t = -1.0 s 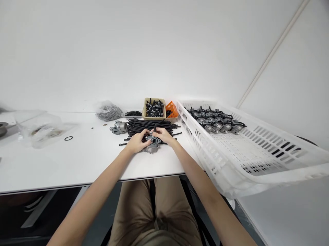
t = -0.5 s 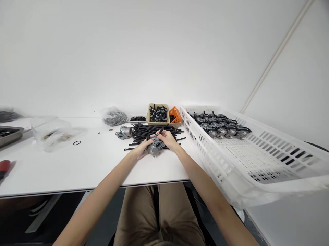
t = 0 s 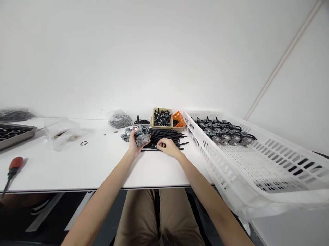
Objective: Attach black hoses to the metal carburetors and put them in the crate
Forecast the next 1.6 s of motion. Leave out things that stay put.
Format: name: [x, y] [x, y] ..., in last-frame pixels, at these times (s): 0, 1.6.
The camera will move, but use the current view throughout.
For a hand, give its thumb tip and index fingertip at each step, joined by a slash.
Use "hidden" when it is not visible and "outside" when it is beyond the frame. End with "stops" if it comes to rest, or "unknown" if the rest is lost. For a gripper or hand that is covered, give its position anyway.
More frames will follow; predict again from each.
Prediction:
right hand: [158, 146]/[158, 146] [171, 131]/[168, 134]

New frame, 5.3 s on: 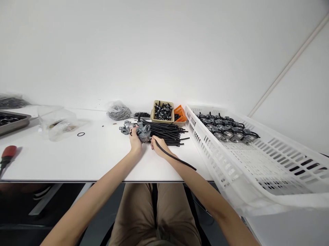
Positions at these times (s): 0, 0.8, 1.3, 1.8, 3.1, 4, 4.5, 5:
metal carburetor: [143, 133] [150, 135] [151, 137] [151, 138] [151, 134] [149, 132] [151, 132] [153, 134]
black rubber hose: [172, 156] [159, 136] [158, 139] [156, 142] [151, 133] [147, 130] stops
left hand: [135, 126]/[139, 127] [142, 125]/[147, 127] [143, 126]/[152, 129] unknown
right hand: [152, 137]/[154, 145] [157, 132]/[161, 133] [158, 133]/[158, 125] [158, 136]/[155, 130] [159, 132]/[159, 130] [158, 135]/[157, 137] [157, 135]/[162, 133] [156, 136]/[155, 127]

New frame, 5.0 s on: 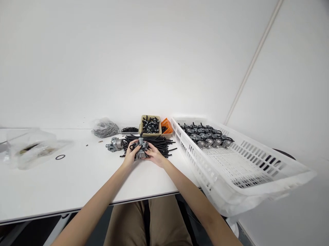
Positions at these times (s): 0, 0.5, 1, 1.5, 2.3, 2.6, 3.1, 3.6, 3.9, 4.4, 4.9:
metal carburetor: [141, 149] [141, 152] [149, 147] [262, 137] [201, 144] stops
black rubber hose: [137, 146] [138, 148] [148, 147] [260, 134] hidden hidden hidden hidden hidden hidden hidden
black cap with bent tube: hidden hidden hidden hidden hidden hidden hidden hidden hidden [160, 142] [153, 148]
left hand: [140, 145]/[138, 141] [139, 145]/[139, 144] [131, 142]/[136, 141] [143, 148]/[145, 145] [146, 149]/[147, 148] [146, 150]/[147, 148] [147, 156]/[148, 157] [146, 158]/[148, 159] [146, 159]/[148, 159] [143, 154]/[144, 154] unknown
right hand: [144, 150]/[144, 142] [143, 151]/[144, 144] [150, 151]/[155, 142] [248, 145]/[274, 126] [196, 150]/[194, 141] [198, 147]/[195, 137] [162, 131]/[160, 129] [155, 127]/[154, 128] [159, 130]/[157, 129] [156, 141]/[157, 143] [150, 148]/[151, 150]

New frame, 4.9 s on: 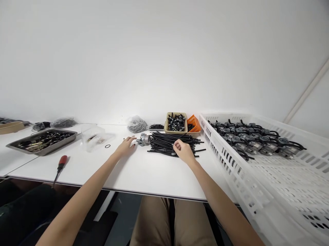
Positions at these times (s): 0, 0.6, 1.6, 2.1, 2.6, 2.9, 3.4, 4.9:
metal carburetor: [143, 140] [136, 153] [172, 160] [171, 157] [172, 160] [172, 160] [169, 159] [167, 158]
black cap with bent tube: [177, 146] [176, 146] [187, 139] [179, 140] [180, 141] [180, 143] [176, 144] [171, 146]
right hand: [174, 145]/[175, 147] [174, 146]/[174, 147] [183, 137]/[184, 139] [182, 137]/[183, 138] [182, 137]/[184, 138] [181, 138]/[183, 139] [177, 144]/[179, 140] [170, 149]/[167, 148]

